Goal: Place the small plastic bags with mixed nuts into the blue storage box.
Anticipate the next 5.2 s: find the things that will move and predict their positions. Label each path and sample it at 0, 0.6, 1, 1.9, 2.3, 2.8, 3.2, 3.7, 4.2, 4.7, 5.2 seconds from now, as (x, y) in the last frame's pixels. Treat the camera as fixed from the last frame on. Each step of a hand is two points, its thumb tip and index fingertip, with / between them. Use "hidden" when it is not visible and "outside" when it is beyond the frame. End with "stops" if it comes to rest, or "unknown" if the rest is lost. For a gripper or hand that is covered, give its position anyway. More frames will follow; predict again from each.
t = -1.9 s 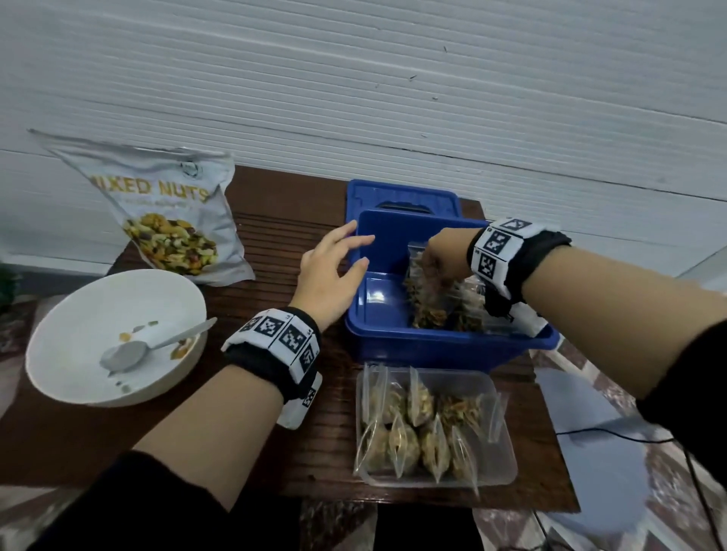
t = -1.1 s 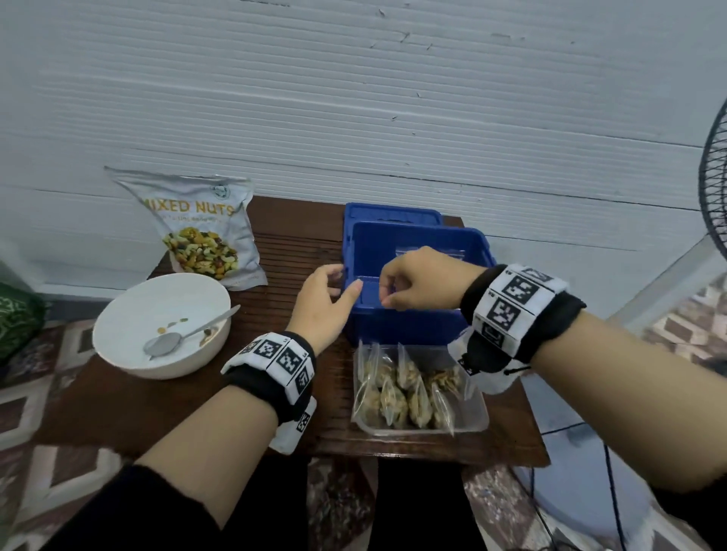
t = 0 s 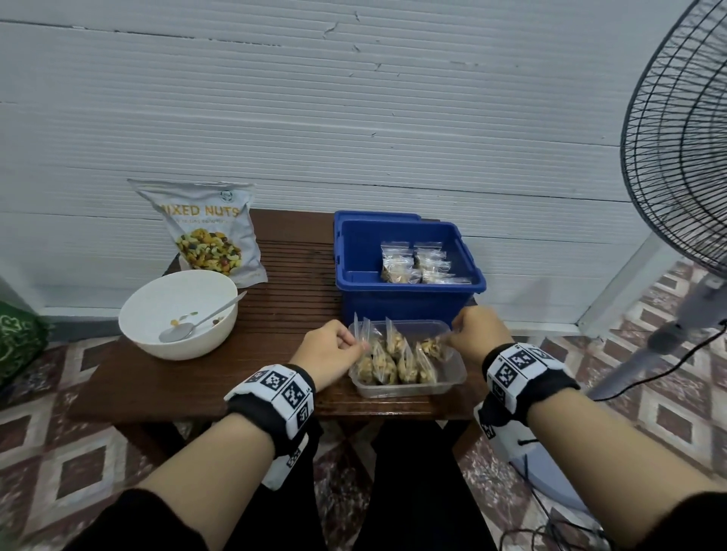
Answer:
small bag of mixed nuts: (433, 347) (393, 313) (387, 309) (388, 319) (390, 306) (405, 238) (404, 269) (402, 281) (401, 271) stops
small bag of mixed nuts: (426, 367) (426, 367) (426, 367) (426, 367) (426, 367) (426, 367) (426, 367) (426, 367) (426, 367) (426, 367) (426, 344)
left hand: (367, 344)/(354, 348) (388, 296)/(391, 287) (377, 289)/(378, 293) (392, 299)/(390, 306) (386, 282)/(387, 284) (339, 228)/(343, 234) (346, 247)/(348, 235) (346, 248)/(347, 235) (356, 257)/(351, 244) (416, 330)/(426, 325) (419, 317)/(423, 324)
right hand: (444, 336)/(452, 339) (404, 294)/(398, 272) (409, 300)/(411, 280) (397, 311)/(400, 308) (399, 291)/(401, 291) (409, 226)/(412, 225) (411, 266)/(406, 263) (407, 276)/(403, 278) (394, 265)/(396, 263) (407, 285)/(410, 289) (416, 287)/(424, 301)

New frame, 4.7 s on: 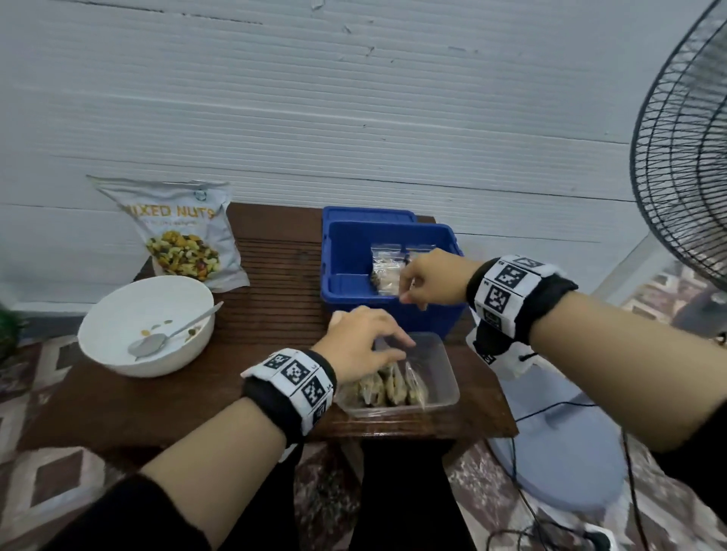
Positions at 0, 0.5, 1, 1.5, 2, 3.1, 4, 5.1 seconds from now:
small bag of mixed nuts: (416, 386) (417, 365) (385, 315) (375, 316) (381, 322) (392, 285) stops
small bag of mixed nuts: (395, 386) (395, 386) (395, 386) (395, 386) (395, 386) (395, 386) (395, 386) (399, 367)
left hand: (407, 351)/(417, 345) (410, 337)/(415, 345) (377, 298)/(372, 292) (368, 299)/(367, 300) (370, 295)/(371, 297) (332, 245)/(339, 239) (345, 276)/(343, 255) (396, 348)/(399, 333)
right hand: (398, 300)/(401, 304) (408, 304)/(416, 319) (392, 299)/(402, 301) (380, 303)/(382, 302) (381, 303)/(385, 303) (396, 285)/(390, 288) (382, 295)/(388, 301) (407, 350)/(395, 349)

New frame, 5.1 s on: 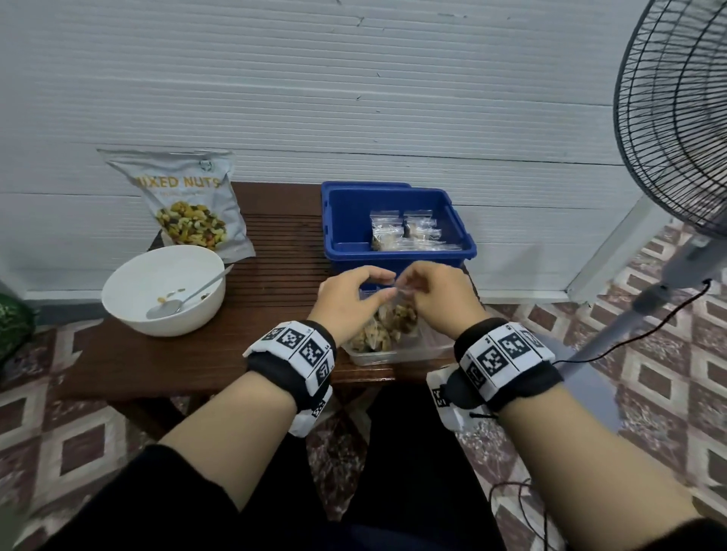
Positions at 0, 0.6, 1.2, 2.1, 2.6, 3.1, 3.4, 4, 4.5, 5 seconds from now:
small bag of mixed nuts: (399, 314) (388, 298) (392, 302) (397, 310) (393, 260) (361, 222) (354, 231) (349, 235) (347, 225) (349, 231)
left hand: (395, 293)/(397, 280) (378, 278)/(381, 283) (380, 284)/(383, 282) (389, 287)/(391, 287) (347, 229)/(356, 235) (332, 198)/(321, 189) (330, 206)/(321, 191) (331, 204)/(323, 192) (331, 203)/(322, 198) (339, 244)/(322, 251)
right hand: (405, 296)/(394, 293) (407, 285)/(407, 288) (416, 285)/(412, 290) (401, 293)/(404, 292) (404, 238)/(405, 239) (363, 200)/(361, 202) (355, 207)/(350, 214) (349, 200)/(341, 205) (347, 192)/(346, 193) (364, 264)/(364, 266)

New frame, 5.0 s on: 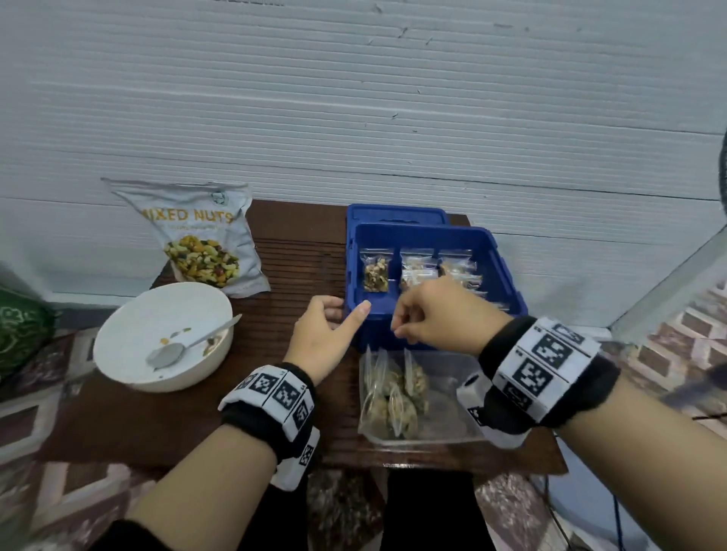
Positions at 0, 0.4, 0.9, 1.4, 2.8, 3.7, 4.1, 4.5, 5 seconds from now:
small bag of mixed nuts: (376, 410) (377, 407) (383, 393) (384, 389) (385, 253) (375, 278) (374, 273) (377, 288) (377, 288)
left hand: (365, 304)/(344, 305) (382, 416)/(364, 416) (375, 402)/(367, 397) (377, 382)/(372, 379) (352, 258)/(344, 251) (355, 263)/(347, 245) (354, 269)/(345, 262) (371, 321)/(354, 332) (376, 360)/(377, 367)
right hand: (393, 334)/(393, 335) (389, 395)/(378, 389) (391, 383)/(393, 383) (382, 374)/(388, 374) (389, 240)/(389, 237) (381, 246)/(379, 249) (378, 243)/(383, 247) (395, 310)/(403, 321) (388, 358)/(378, 343)

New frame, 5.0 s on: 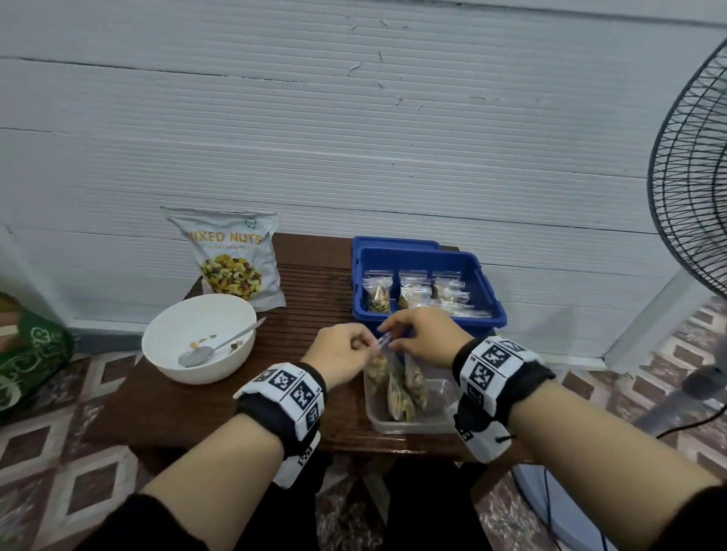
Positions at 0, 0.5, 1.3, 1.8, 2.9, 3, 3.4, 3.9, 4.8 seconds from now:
small bag of mixed nuts: (377, 362) (375, 352) (385, 297) (380, 296) stops
small bag of mixed nuts: (395, 370) (395, 370) (395, 370) (395, 370) (395, 370) (381, 377) (375, 363) (377, 335) (380, 323)
left hand: (378, 349)/(378, 354) (369, 335)/(364, 338) (345, 280)/(342, 284) (348, 282)/(348, 285) (386, 375)/(363, 368) (380, 373)/(364, 369) (373, 351)/(372, 353) (372, 324)/(366, 324) (374, 309)/(372, 308)
right hand: (388, 348)/(379, 337) (380, 336)/(383, 335) (386, 271)/(391, 274) (382, 282)/(380, 282) (379, 296)/(381, 300) (381, 305)/(382, 309) (391, 339)/(377, 327) (386, 326)/(393, 323) (382, 309)/(383, 307)

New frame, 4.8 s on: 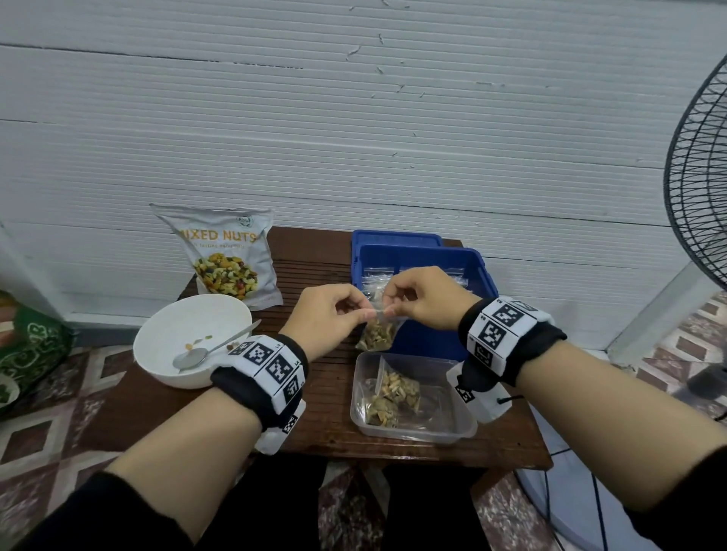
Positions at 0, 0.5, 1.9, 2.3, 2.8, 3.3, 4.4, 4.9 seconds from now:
small bag of mixed nuts: (379, 328) (388, 270) hidden (377, 301) (377, 301) (377, 301) hidden hidden
small bag of mixed nuts: (381, 410) (381, 410) (381, 410) (368, 408) (363, 378) (366, 347) (370, 327) (360, 315)
left hand: (374, 314)/(371, 314) (338, 282)/(342, 283) (370, 411)/(351, 409) (353, 385)/(345, 404) (365, 360)/(367, 366) (361, 334)/(359, 335) (364, 309)/(367, 309) (359, 296)/(363, 284)
right hand: (382, 315)/(383, 312) (385, 257)/(389, 253) (374, 308)/(375, 306) (379, 348)/(379, 350) (375, 360)/(370, 352) (378, 332)/(379, 329) (375, 320)/(377, 313) (367, 303)/(370, 301)

